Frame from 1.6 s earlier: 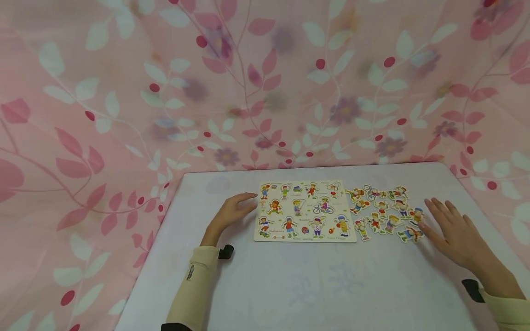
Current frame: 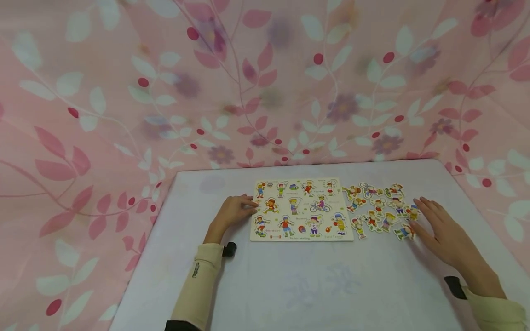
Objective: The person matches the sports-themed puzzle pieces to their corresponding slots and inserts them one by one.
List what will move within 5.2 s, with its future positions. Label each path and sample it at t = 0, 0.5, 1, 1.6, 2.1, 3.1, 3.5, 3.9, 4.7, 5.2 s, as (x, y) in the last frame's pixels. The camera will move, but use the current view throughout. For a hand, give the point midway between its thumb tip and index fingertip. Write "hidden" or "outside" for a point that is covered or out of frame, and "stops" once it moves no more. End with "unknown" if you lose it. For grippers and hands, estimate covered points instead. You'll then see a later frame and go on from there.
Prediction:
puzzle piece, child in orange top and blue shorts: (356, 204) (356, 204) (356, 204) (355, 206) (355, 205) (291, 197) (270, 191) (261, 189) stops
right hand: (412, 213) (389, 208) (364, 204) (355, 208) (357, 207) (288, 200) (267, 193) (260, 191) (260, 189) (269, 190)

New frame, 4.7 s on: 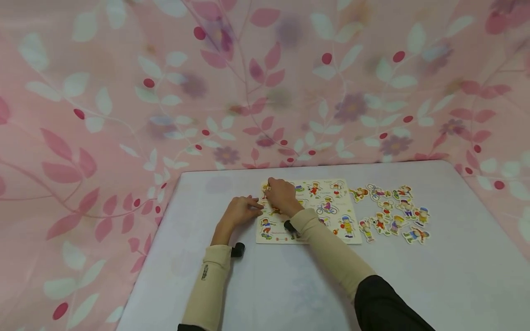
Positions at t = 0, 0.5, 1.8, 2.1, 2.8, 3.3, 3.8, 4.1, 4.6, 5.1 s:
puzzle piece, child in green top: (366, 230) (366, 230) hidden hidden (366, 227) (363, 219) (334, 204) (323, 199) (302, 193) (289, 191)
right hand: (266, 190) (275, 192) (349, 211) (362, 218) (366, 234) (360, 223) (331, 208) (317, 201) (299, 194) (288, 191)

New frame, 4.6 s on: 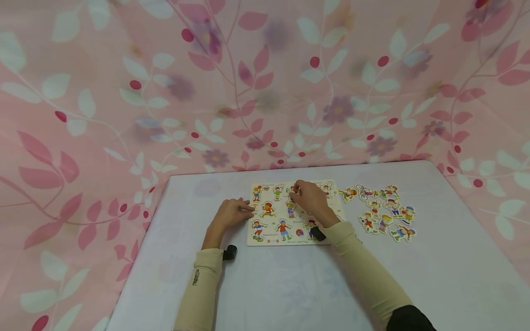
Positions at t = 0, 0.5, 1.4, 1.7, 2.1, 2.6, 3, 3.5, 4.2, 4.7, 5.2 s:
puzzle piece, child in green top: (293, 194) (280, 192) stops
right hand: (290, 195) (279, 193) (276, 193) (275, 193) (275, 193) (284, 200) (295, 207) (320, 214) (350, 218) (366, 222) (368, 222)

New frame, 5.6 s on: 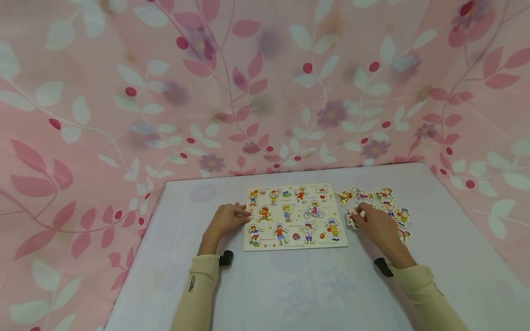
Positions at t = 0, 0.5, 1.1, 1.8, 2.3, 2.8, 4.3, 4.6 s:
puzzle piece, soccer player in red: (355, 217) (334, 206) (312, 198) (302, 193) stops
right hand: (354, 217) (330, 206) (309, 199) (299, 194) stops

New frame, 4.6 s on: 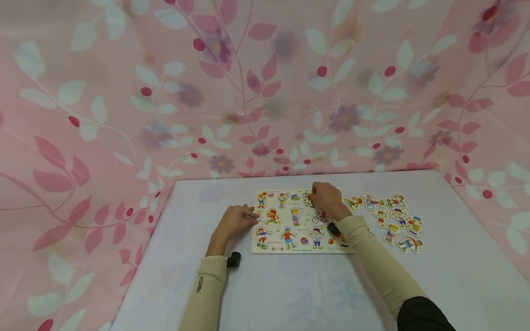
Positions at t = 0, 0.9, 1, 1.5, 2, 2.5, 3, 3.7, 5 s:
puzzle piece, child in white top and red shorts: (381, 218) (381, 218) (381, 218) (381, 218) (381, 218) (381, 218) (383, 218) (372, 213) (334, 196)
right hand: (310, 197) (308, 198) (308, 198) (321, 195) (345, 207) (373, 217) (380, 220) (369, 213) (332, 197)

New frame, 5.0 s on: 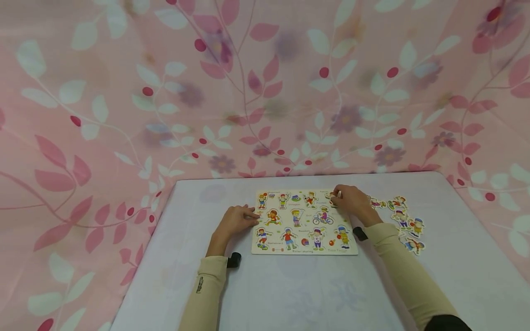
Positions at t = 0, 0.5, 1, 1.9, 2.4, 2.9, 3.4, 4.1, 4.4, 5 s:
puzzle piece, runner in orange and yellow: hidden hidden hidden (356, 203) (355, 201) (336, 201) (312, 204) (287, 211) (276, 216) (271, 216)
right hand: (333, 198) (332, 200) (341, 200) (356, 206) (358, 204) (337, 203) (312, 206) (287, 214) (278, 217) (272, 220)

